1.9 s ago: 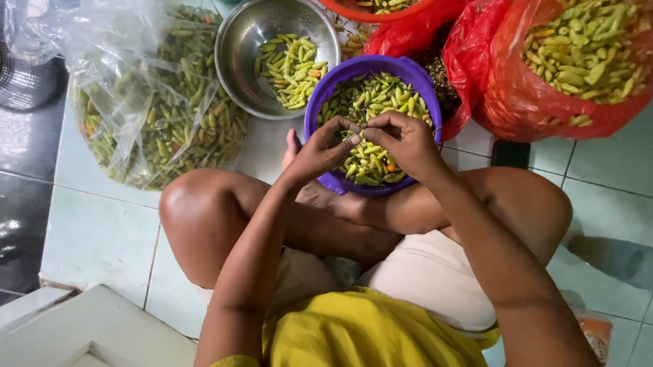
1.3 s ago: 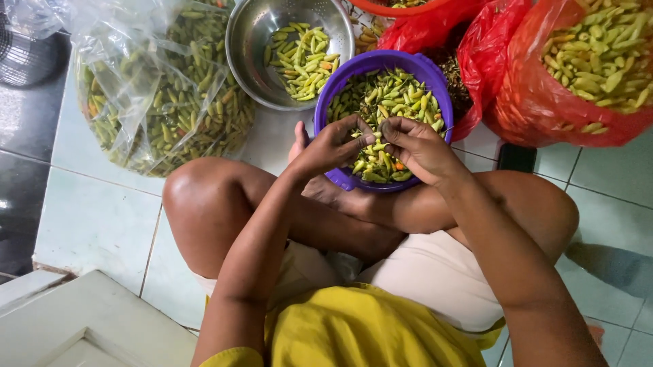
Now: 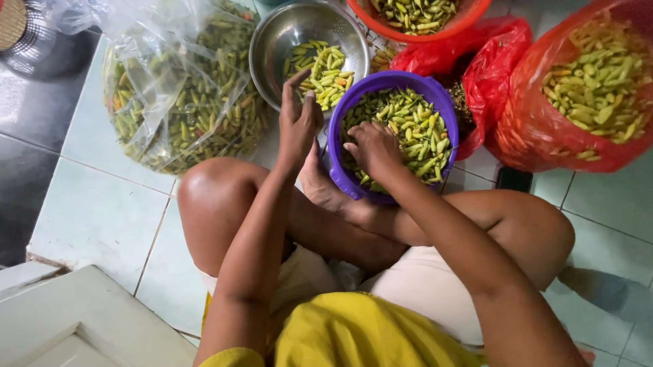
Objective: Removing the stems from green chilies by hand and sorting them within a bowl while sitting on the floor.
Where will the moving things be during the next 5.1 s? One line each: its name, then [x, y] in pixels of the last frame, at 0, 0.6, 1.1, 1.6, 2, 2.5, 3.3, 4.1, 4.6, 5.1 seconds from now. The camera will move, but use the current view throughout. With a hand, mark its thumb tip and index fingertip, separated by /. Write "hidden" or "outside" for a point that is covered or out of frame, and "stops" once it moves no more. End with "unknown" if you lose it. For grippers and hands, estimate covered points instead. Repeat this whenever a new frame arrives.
small green chili: hidden hidden [394, 144] [374, 122] [353, 97] hidden hidden hidden hidden hidden
small green chili: hidden hidden hidden hidden hidden hidden [379, 130] [365, 117] [354, 112] [329, 93]
left hand: [310, 97]/[310, 72] [348, 124]/[356, 97] [360, 139]/[368, 126] [380, 130]/[379, 130] [352, 99]/[358, 99] [324, 85]/[305, 58] [389, 131]/[389, 134] [370, 117]/[375, 117] [359, 109]/[365, 109] [340, 91]/[342, 88]
right hand: [350, 146]/[352, 135] [407, 154]/[405, 149] [393, 146]/[394, 140] [388, 135]/[387, 133] [400, 135]/[392, 120] [386, 168]/[384, 162] [399, 133]/[401, 128] [382, 186]/[388, 172] [405, 156]/[401, 141] [416, 177]/[393, 169]

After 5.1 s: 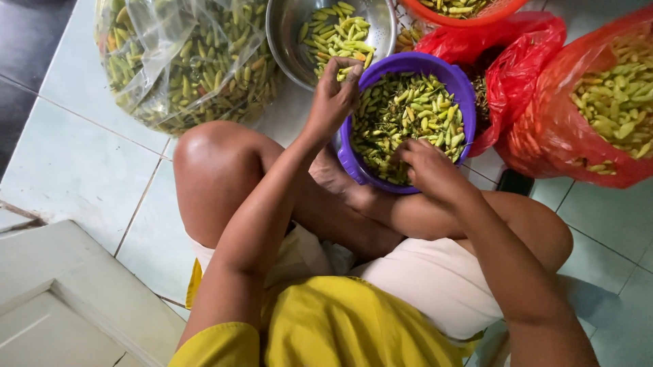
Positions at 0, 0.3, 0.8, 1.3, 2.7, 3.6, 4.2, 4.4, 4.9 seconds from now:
small green chili: hidden hidden [433, 119] [405, 120] hidden hidden hidden hidden hidden
small green chili: hidden hidden hidden hidden [419, 138] [391, 124] [356, 82] [342, 70] hidden
left hand: [359, 70]/[360, 68] [355, 69]/[355, 44] [371, 88]/[374, 62] [407, 127]/[407, 121] [341, 62]/[327, 34] [399, 130]/[399, 127] [365, 82]/[367, 81] [347, 66]/[351, 70] [336, 58]/[324, 38]
right hand: [415, 172]/[393, 161] [417, 171]/[402, 162] [430, 121]/[428, 114] [414, 118]/[417, 113] [418, 143]/[423, 135] [409, 130]/[408, 130] [405, 161]/[398, 147] [399, 157]/[395, 150] [396, 144]/[398, 135]

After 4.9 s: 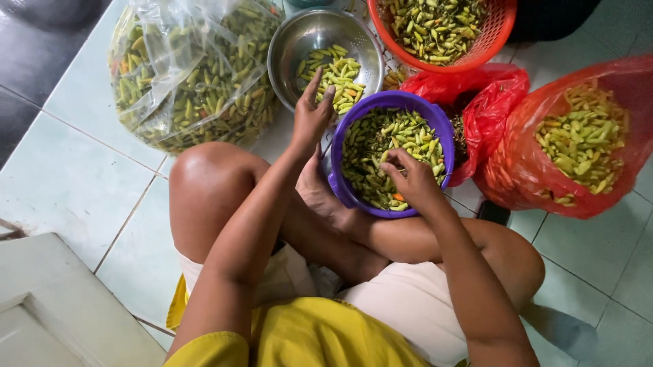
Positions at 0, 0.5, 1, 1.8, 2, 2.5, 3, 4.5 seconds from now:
small green chili: hidden [405, 138] [376, 147] [361, 113] [351, 105] hidden hidden hidden
small green chili: hidden hidden hidden hidden hidden [392, 143] [378, 149] [348, 106]
left hand: [332, 89]/[320, 71] [374, 128]/[379, 113] [379, 147]/[376, 144] [358, 109]/[362, 111] [345, 98]/[352, 99] [359, 108]/[352, 83] [383, 152]/[380, 152] [343, 105]/[352, 108]
right hand: [385, 166]/[386, 159] [405, 149]/[406, 139] [384, 159]/[386, 154] [429, 122]/[428, 113] [393, 123]/[396, 114] [402, 151]/[400, 142] [391, 156]/[393, 146] [394, 158]/[394, 152]

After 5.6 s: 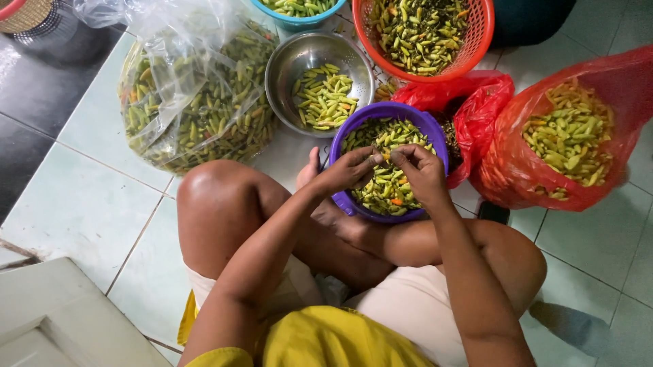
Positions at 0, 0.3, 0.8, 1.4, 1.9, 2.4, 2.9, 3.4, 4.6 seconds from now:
yellowish chili: [382, 156] [378, 156] [355, 129] [341, 119] [322, 127] stops
small green chili: hidden hidden hidden hidden [394, 154] [378, 161] [374, 165] [369, 160] [350, 138]
left hand: [378, 156]/[381, 166] [376, 154]/[376, 167] [351, 130]/[360, 136] [333, 121]/[348, 121] [350, 131]/[361, 116] [374, 162]/[378, 168] [371, 168]/[374, 171] [368, 162]/[369, 165] [343, 150]/[344, 137]
right hand: [393, 155]/[392, 154] [404, 147]/[403, 153] [399, 161]/[406, 156] [393, 178]/[391, 166] [402, 151]/[409, 137] [385, 167]/[387, 155] [385, 166]/[386, 163] [439, 140]/[458, 119] [381, 158]/[380, 148]

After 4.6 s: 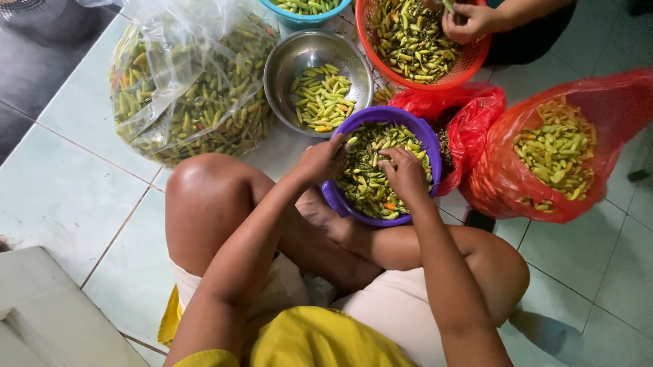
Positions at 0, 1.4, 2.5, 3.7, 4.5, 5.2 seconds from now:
small green chili: hidden [373, 149] [335, 112] hidden hidden hidden
small green chili: hidden hidden hidden hidden [412, 157] [377, 165]
left hand: [346, 153]/[346, 141] [368, 152]/[373, 159] [332, 117]/[341, 111] [370, 151]/[372, 158] [326, 111]/[322, 94] [374, 163]/[375, 172]
right hand: [381, 164]/[380, 154] [382, 157]/[393, 151] [414, 150]/[420, 148] [444, 146]/[442, 134] [410, 162]/[415, 151] [385, 168]/[386, 163]

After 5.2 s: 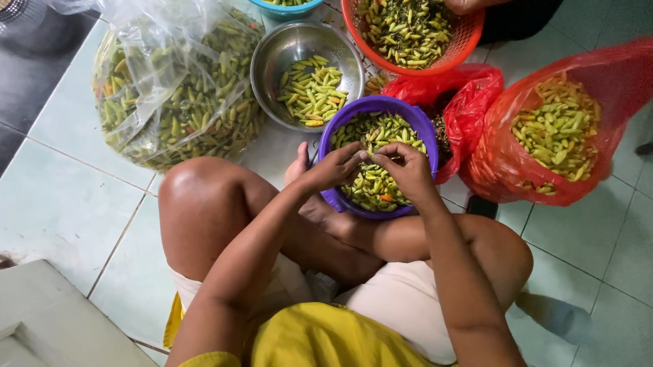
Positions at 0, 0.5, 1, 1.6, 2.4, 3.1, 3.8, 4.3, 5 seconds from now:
left hand: [364, 154]/[367, 163] [370, 161]/[367, 172] [359, 153]/[363, 162] [344, 151]/[347, 141] [358, 147]/[362, 158] [357, 155]/[356, 166] [358, 158]/[358, 167] [355, 157]/[354, 157] [355, 148]/[361, 159]
right hand: [375, 159]/[377, 153] [381, 160]/[377, 158] [452, 134]/[467, 114] [399, 146]/[401, 140] [372, 147]/[372, 150] [414, 161]/[411, 151] [381, 177]/[381, 168] [374, 173]/[376, 166] [364, 166]/[368, 163]

